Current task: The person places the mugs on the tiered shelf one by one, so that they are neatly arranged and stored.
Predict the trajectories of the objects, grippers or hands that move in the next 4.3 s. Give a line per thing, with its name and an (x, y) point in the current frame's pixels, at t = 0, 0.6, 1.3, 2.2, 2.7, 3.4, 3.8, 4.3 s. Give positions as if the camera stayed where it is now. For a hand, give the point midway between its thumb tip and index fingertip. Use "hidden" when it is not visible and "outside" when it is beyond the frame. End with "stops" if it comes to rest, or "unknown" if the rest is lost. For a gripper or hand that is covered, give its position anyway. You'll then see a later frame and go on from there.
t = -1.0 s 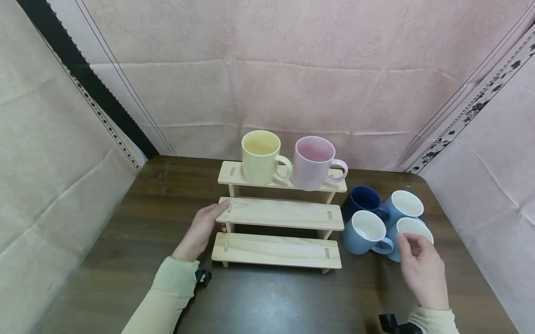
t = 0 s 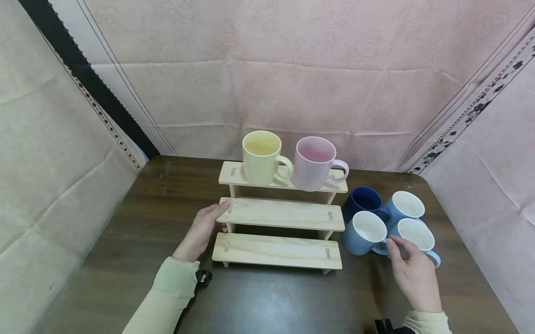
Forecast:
light blue mug with white interior: (364, 233) (366, 235) (367, 235) (367, 236) (365, 235) (375, 238) (373, 235) (348, 226)
right hand: (389, 238) (385, 243) (379, 250) (380, 256) (381, 257) (392, 263) (391, 260) (367, 249)

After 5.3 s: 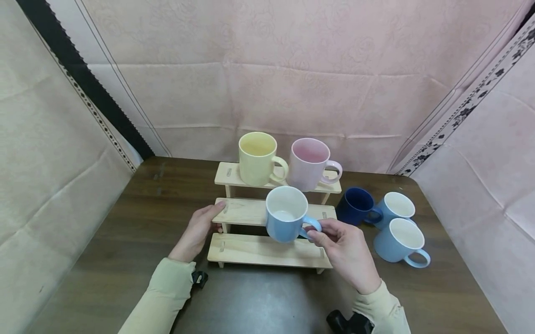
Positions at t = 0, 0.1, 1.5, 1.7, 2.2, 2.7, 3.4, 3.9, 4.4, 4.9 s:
light blue mug with white interior: (286, 213) (284, 213) (257, 205) stops
right hand: (306, 229) (304, 229) (276, 220) (275, 220) (274, 219) (274, 219) (275, 221) (301, 227) (336, 226) (391, 234)

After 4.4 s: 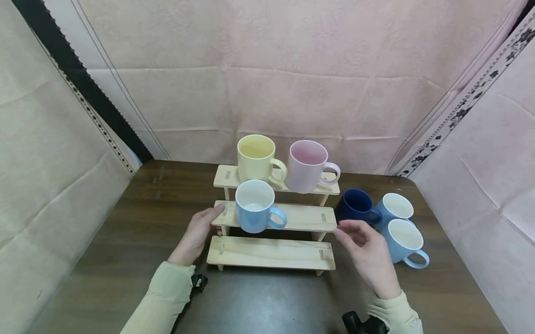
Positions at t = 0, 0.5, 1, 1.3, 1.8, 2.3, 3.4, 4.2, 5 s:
light blue mug with white interior: (400, 241) (400, 241) (400, 241) (400, 241) (400, 241) (400, 241) (398, 241) (396, 242) (388, 240)
right hand: (335, 227) (390, 235) (435, 249) (447, 254) (453, 258) (435, 256) (418, 257) (412, 262) (404, 260)

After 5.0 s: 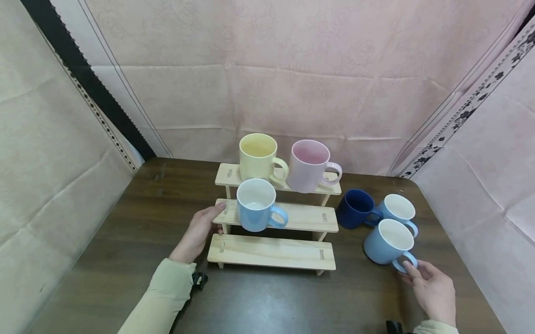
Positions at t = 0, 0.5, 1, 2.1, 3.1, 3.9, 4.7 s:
light blue mug with white interior: (389, 241) (394, 237) (391, 235) (385, 232) (368, 226) (353, 225) (334, 221)
right hand: (405, 261) (408, 259) (406, 256) (401, 253) (387, 246) (372, 242) (353, 236)

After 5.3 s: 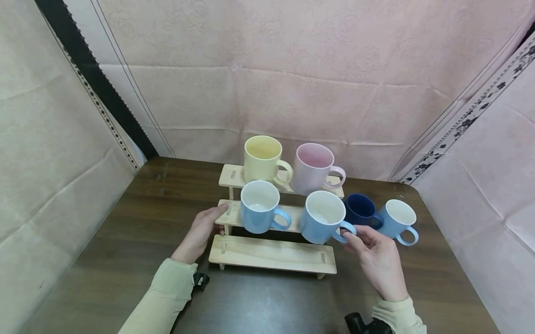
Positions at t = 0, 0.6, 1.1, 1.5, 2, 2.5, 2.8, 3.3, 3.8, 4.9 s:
right hand: (342, 231) (334, 226) (331, 226) (330, 224) (331, 227) (345, 233) (358, 232) (367, 230) (371, 225) (371, 220)

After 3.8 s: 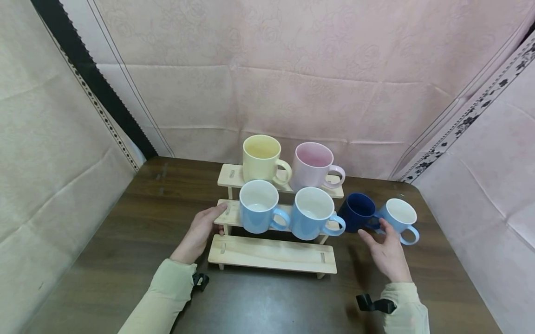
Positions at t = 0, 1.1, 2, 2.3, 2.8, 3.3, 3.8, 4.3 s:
right hand: (371, 224) (371, 219) (370, 226) (368, 231) (366, 232) (365, 231) (363, 233) (365, 236)

